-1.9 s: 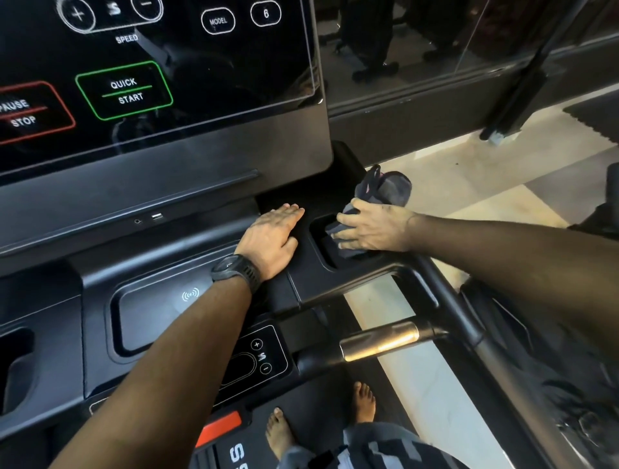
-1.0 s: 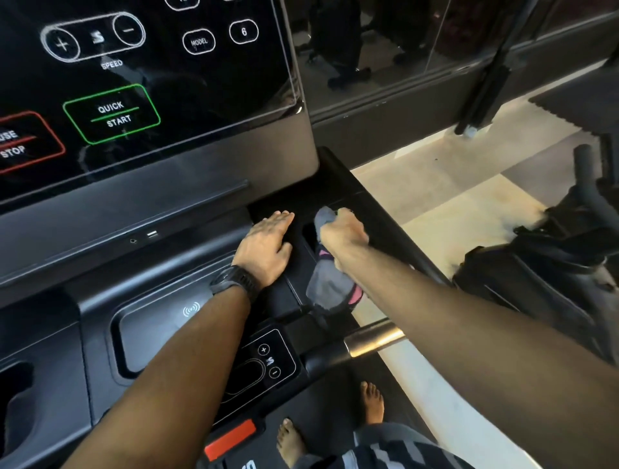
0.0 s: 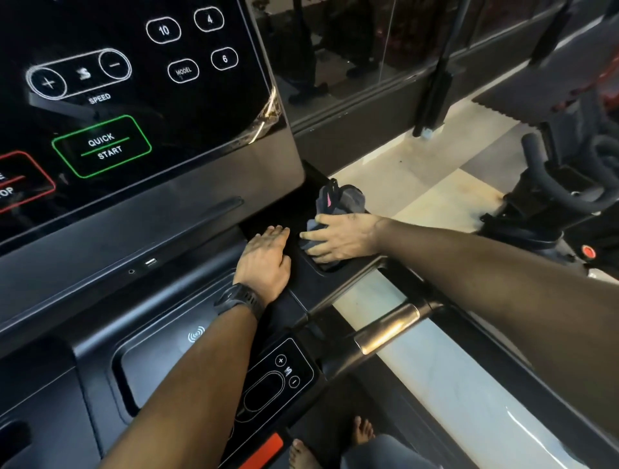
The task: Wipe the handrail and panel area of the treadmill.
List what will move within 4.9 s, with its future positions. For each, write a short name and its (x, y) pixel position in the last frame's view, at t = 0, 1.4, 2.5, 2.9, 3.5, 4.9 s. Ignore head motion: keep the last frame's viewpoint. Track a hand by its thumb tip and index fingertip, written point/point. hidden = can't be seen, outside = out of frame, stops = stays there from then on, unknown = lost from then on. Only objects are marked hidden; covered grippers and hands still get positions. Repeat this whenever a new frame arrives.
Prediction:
dark gray cleaning cloth: (334, 213) (349, 261) (403, 251) (394, 269) (405, 269) (427, 288)
left hand: (283, 255)/(285, 225) (309, 263)/(313, 230) (352, 259)/(355, 228) (362, 254)/(364, 226) (367, 252)/(368, 223) (383, 244)/(379, 220)
right hand: (337, 241)/(314, 251) (325, 268)/(365, 240) (388, 240)/(408, 229) (388, 226)/(392, 228) (388, 237)/(390, 233) (411, 242)/(415, 241)

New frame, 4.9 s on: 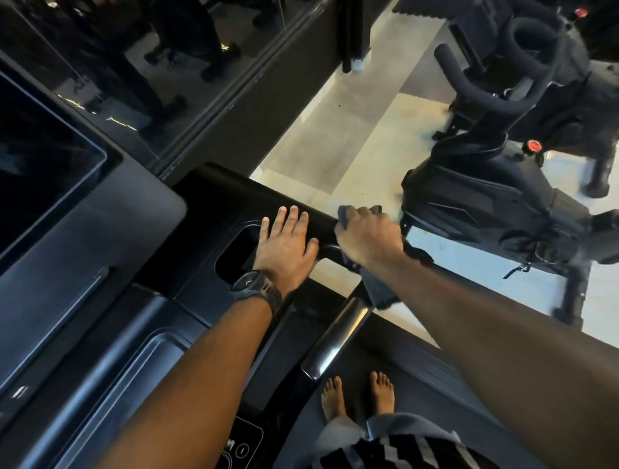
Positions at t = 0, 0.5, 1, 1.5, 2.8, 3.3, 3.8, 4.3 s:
dark gray cleaning cloth: (375, 263) (378, 258) (387, 272) (398, 274) (405, 290) (421, 293) (424, 298) (446, 301)
left hand: (313, 236)/(303, 208) (323, 242)/(305, 208) (332, 246)/(306, 210) (334, 248)/(318, 213) (349, 257)/(337, 220) (362, 262)/(348, 223) (368, 263)/(352, 224) (378, 263)/(360, 226)
right hand: (343, 222)/(350, 215) (343, 220)/(348, 214) (347, 235)/(361, 222) (367, 226)/(372, 226) (366, 243)/(370, 227) (391, 241)/(398, 240) (385, 254)/(388, 243) (410, 250)/(413, 248)

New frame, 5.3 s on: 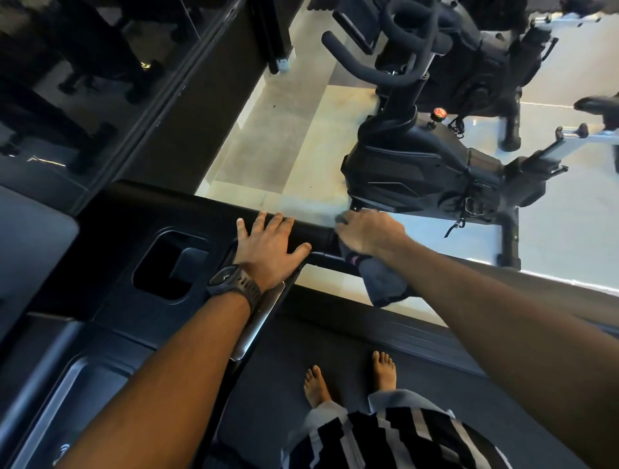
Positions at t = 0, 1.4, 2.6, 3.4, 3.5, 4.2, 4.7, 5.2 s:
dark gray cleaning cloth: (377, 267) (402, 272) (444, 293) (474, 303) (475, 304) (499, 312) (518, 308) (538, 320)
left hand: (308, 241)/(292, 213) (335, 245)/(318, 218) (363, 247)/(341, 222) (382, 250)/(358, 227) (383, 249)/(360, 226) (409, 256)/(386, 233) (430, 264)/(405, 238) (446, 267)/(418, 241)
right hand: (340, 224)/(345, 223) (366, 231)/(371, 227) (400, 241)/(399, 231) (428, 255)/(426, 241) (426, 253)/(420, 234) (460, 251)/(458, 243) (481, 273)/(484, 253) (500, 259)/(492, 253)

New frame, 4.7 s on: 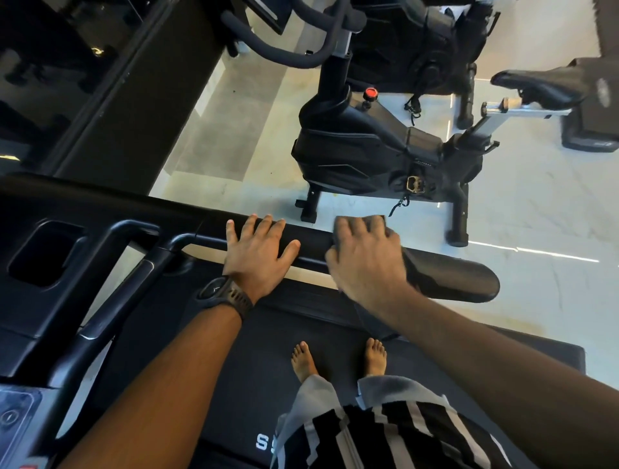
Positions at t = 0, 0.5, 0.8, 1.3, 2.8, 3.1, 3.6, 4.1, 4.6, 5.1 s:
dark gray cleaning cloth: (369, 276) (390, 285) (395, 284) (407, 299) (466, 305) (466, 314) (429, 337) (402, 294) (363, 285) (359, 284)
left hand: (293, 239)/(280, 216) (307, 241)/(291, 219) (315, 243)/(301, 220) (327, 248)/(312, 222) (390, 263)/(368, 236) (417, 267)/(402, 241) (420, 277)/(426, 254) (422, 282)/(437, 263) (403, 280)/(424, 266) (388, 282)/(409, 263)
right hand: (333, 244)/(347, 226) (353, 231)/(358, 226) (356, 225)/(358, 222) (372, 247)/(384, 239) (438, 252)/(449, 252) (457, 261)/(468, 248) (466, 332)/(514, 323) (458, 295)/(486, 314) (413, 290)/(449, 312) (405, 289)/(433, 307)

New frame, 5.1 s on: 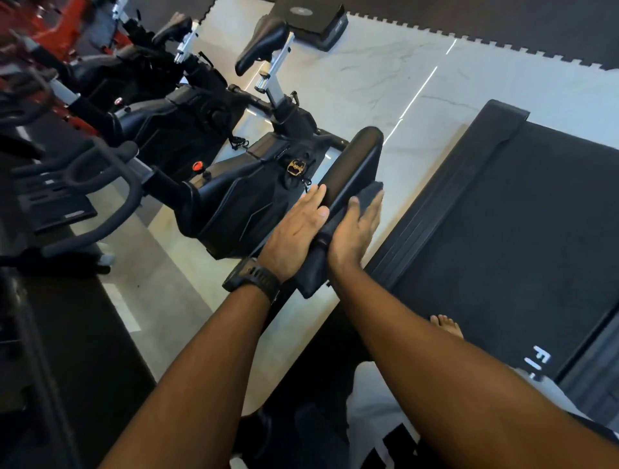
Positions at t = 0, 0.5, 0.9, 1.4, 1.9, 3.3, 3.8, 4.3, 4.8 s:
dark gray cleaning cloth: (327, 242) (321, 246) (313, 263) (305, 271) (283, 296) (276, 313) (257, 332) (256, 342) (251, 344)
left hand: (326, 212)/(324, 189) (309, 227)/(313, 204) (297, 239)/(304, 217) (292, 250)/(297, 224) (279, 263)/(285, 239) (262, 289)/(267, 264) (249, 307)/(256, 278) (239, 315)/(246, 287) (233, 328)/(237, 298)
right hand: (347, 203)/(375, 187) (334, 221)/(370, 194) (328, 232)/(358, 215) (313, 244)/(348, 219) (291, 273)/(325, 243) (282, 290)/(316, 268) (261, 315)/(295, 285) (257, 324)/(294, 295) (246, 338)/(279, 306)

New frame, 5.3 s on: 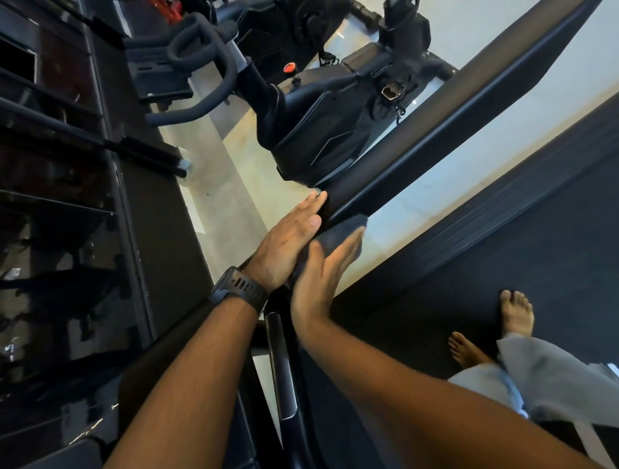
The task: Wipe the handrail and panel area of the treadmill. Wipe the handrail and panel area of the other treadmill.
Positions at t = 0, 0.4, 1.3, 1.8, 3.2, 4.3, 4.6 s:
dark gray cleaning cloth: (331, 244) (321, 247) (360, 218) (472, 122) hidden hidden hidden
left hand: (319, 217)/(323, 196) (310, 225)/(314, 204) (354, 193)/(352, 170) (439, 110)/(433, 98) unknown
right hand: (319, 237)/(362, 220) (303, 254)/(351, 224) (367, 194)/(417, 173) (482, 82)/(550, 46) unknown

